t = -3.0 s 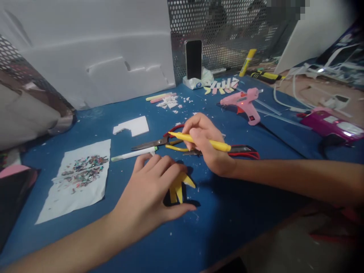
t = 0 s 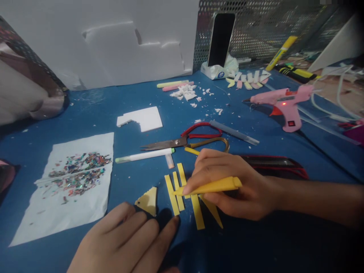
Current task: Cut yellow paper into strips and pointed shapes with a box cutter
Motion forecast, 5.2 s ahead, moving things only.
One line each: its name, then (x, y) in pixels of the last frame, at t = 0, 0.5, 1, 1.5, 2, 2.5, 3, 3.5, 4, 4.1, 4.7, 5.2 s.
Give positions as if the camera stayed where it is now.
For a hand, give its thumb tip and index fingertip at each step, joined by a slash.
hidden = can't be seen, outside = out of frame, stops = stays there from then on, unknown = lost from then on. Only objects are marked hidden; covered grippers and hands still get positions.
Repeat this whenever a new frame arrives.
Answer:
yellow marker pen: (207, 187) (210, 197) (213, 201) (214, 197) (212, 197) (214, 203) (206, 177) (212, 202) (211, 202) (211, 203) (215, 178) (211, 184)
right hand: (207, 195)/(188, 194) (210, 202)/(189, 205) (213, 206)/(191, 210) (214, 202)/(193, 207) (214, 203)/(192, 209) (215, 207)/(193, 214) (205, 184)/(186, 181) (213, 206)/(190, 210) (210, 207)/(188, 210) (211, 209)/(189, 214) (209, 184)/(191, 185) (206, 189)/(191, 191)

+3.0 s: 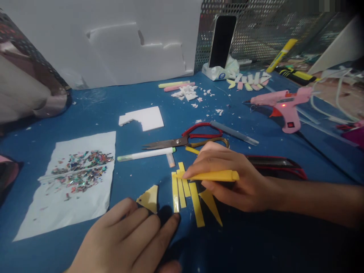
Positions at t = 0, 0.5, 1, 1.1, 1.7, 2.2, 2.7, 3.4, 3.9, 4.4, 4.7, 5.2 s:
yellow marker pen: (207, 175) (212, 199) (211, 199) (211, 200) (215, 176) (211, 182) (213, 174) (214, 176) (214, 178) (215, 179) (220, 183) (220, 191)
left hand: (171, 257)/(176, 220) (174, 259)/(177, 220) (173, 258)/(177, 220) (173, 258)/(177, 220) (173, 257)/(178, 220) (173, 256)/(179, 218) (174, 258)/(181, 221) (177, 250)/(182, 214) (177, 252)/(182, 215) stops
right hand: (206, 182)/(187, 178) (213, 203)/(191, 207) (210, 204)/(189, 207) (211, 206)/(189, 210) (209, 182)/(191, 182) (207, 187)/(192, 189) (210, 181)/(193, 181) (211, 182)/(195, 182) (211, 184)/(194, 185) (210, 184)/(195, 186) (215, 189)/(198, 191) (218, 194)/(200, 198)

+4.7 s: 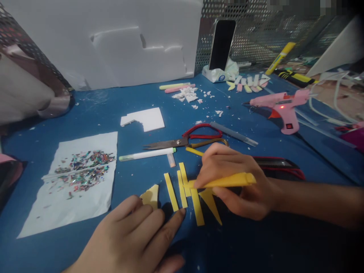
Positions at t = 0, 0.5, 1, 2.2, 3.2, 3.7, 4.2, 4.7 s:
yellow marker pen: (220, 182) (220, 189) (214, 184) (217, 191) (216, 195) (227, 192) (223, 159) (222, 170)
narrow yellow paper strip: (182, 189) (181, 189) (181, 189) (181, 189) (188, 188) (190, 190) (193, 192) (195, 194)
right hand: (215, 187)/(198, 190) (218, 193)/(200, 196) (211, 189)/(194, 192) (215, 196)/(196, 200) (216, 202)/(194, 205) (223, 197)/(207, 203) (216, 163)/(206, 169) (218, 175)/(210, 182)

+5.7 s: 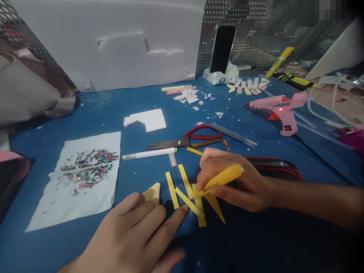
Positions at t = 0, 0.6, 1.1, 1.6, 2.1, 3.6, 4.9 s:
yellow marker pen: (217, 182) (217, 181) (220, 168) (219, 178) (219, 178) (218, 168) (213, 178)
narrow yellow paper strip: (189, 202) (186, 200) (181, 196) stops
narrow yellow paper strip: (186, 180) (186, 180) (186, 180) (186, 180) (189, 180) (189, 181) (190, 195)
left hand: (176, 242)/(185, 211) (173, 239)/(181, 207) (171, 234)/(178, 200) (176, 242)/(183, 206) (187, 252)/(188, 200) (187, 251)/(187, 201) (163, 217)/(155, 179)
right hand: (212, 193)/(202, 192) (212, 190)/(202, 190) (214, 175)/(204, 178) (214, 187)/(208, 191) (214, 186)/(209, 192) (209, 172)/(202, 174) (208, 187)/(197, 187)

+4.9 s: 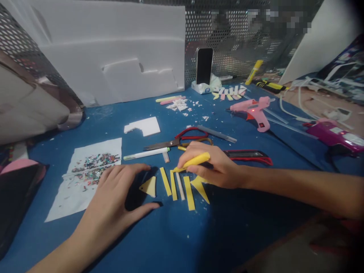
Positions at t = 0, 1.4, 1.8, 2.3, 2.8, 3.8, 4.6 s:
yellow marker pen: (192, 162) (193, 170) (187, 208) (187, 214) (185, 205) (186, 200) (184, 195)
pale yellow triangular piece with a hole: (149, 187) (154, 195) (156, 210) stops
left hand: (158, 200)/(150, 171) (146, 201)/(141, 161) (151, 210)/(147, 170) (150, 210)/(146, 170) (152, 210)/(149, 169) (150, 210)/(149, 171) (150, 210)/(151, 172)
right hand: (189, 169)/(181, 170) (191, 176)/(182, 176) (185, 220)/(176, 216) (186, 224)/(174, 219) (185, 218)/(174, 215) (185, 214)/(175, 214) (185, 207)/(174, 208)

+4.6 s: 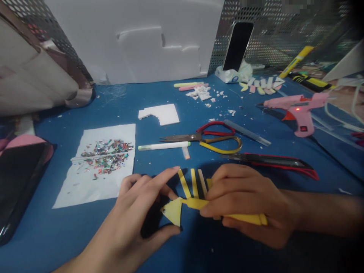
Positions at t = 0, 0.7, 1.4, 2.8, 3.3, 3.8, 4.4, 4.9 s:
yellow marker pen: (224, 211) (226, 230) (224, 236) (225, 227) (220, 221) (222, 225) (223, 230) (223, 230)
left hand: (169, 213)/(175, 171) (169, 212)/(176, 170) (170, 215)/(175, 171) (165, 204)/(171, 167) (162, 204)/(170, 169) stops
right hand: (231, 231)/(208, 224) (227, 238)/(206, 228) (227, 248)/(206, 234) (231, 247)/(208, 237) (229, 243)/(205, 234) (234, 249)/(207, 238) (231, 250)/(206, 238) (231, 253)/(205, 239)

